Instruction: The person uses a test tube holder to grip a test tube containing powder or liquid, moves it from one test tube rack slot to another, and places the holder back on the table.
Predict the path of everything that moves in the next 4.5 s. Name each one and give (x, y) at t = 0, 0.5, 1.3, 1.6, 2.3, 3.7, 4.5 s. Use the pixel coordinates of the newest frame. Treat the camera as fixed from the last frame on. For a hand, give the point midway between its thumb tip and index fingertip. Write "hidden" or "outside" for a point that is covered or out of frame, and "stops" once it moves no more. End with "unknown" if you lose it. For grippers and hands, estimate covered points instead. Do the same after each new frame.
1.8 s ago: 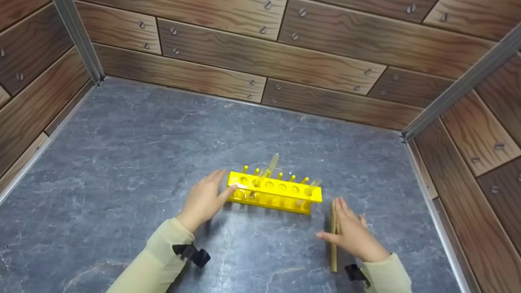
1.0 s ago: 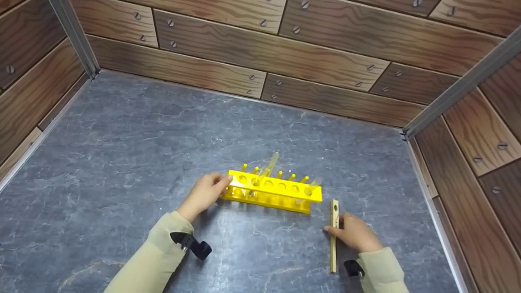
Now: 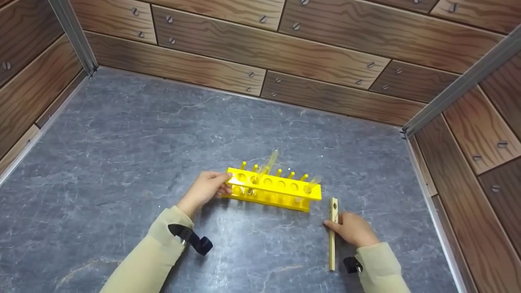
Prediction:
wooden test tube holder: (333, 233) (334, 231) (341, 225) (342, 221) (340, 214) (344, 214) (346, 211)
right hand: (336, 229) (337, 228) (343, 227) (346, 225) (345, 219) stops

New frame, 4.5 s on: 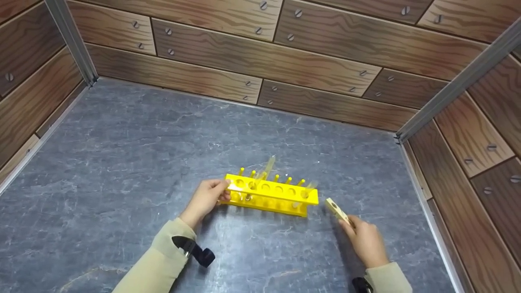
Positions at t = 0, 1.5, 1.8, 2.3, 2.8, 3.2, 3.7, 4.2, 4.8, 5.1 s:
wooden test tube holder: (343, 216) (349, 212) (347, 211) (346, 210) (348, 207) stops

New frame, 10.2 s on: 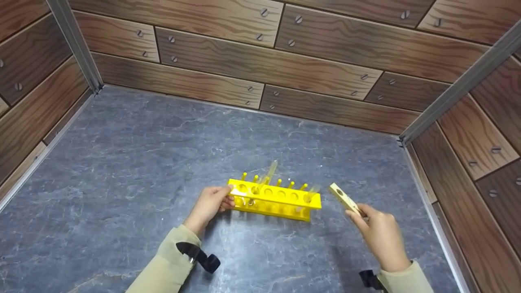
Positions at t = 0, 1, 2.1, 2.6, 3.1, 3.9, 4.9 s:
wooden test tube holder: (350, 203) (347, 203) (347, 204) (346, 202) (347, 199) (341, 198) (334, 196)
right hand: (353, 213) (351, 212) (351, 212) (349, 211) (351, 207) (345, 207) (338, 206)

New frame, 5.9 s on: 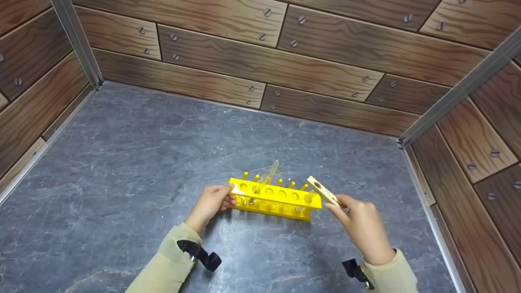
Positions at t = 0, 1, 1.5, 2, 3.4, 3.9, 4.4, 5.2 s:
wooden test tube holder: (328, 195) (316, 194) (312, 191) (308, 190) (301, 187) (298, 186) (291, 186) (283, 180)
right hand: (332, 206) (322, 204) (317, 201) (314, 200) (306, 198) (305, 199) (299, 197) (292, 196)

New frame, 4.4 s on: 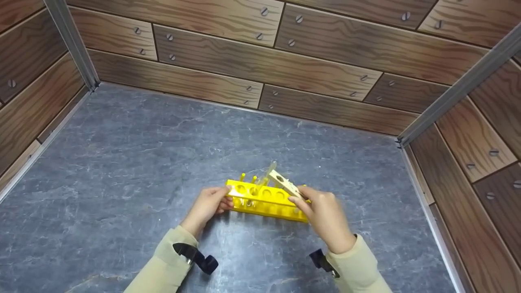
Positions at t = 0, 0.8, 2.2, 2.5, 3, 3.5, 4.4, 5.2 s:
wooden test tube holder: (289, 187) (280, 182) (271, 188) (271, 187) (271, 188) (271, 188) (268, 191) (267, 193)
right hand: (297, 199) (289, 198) (285, 206) (285, 204) (285, 205) (284, 206) (281, 207) (281, 209)

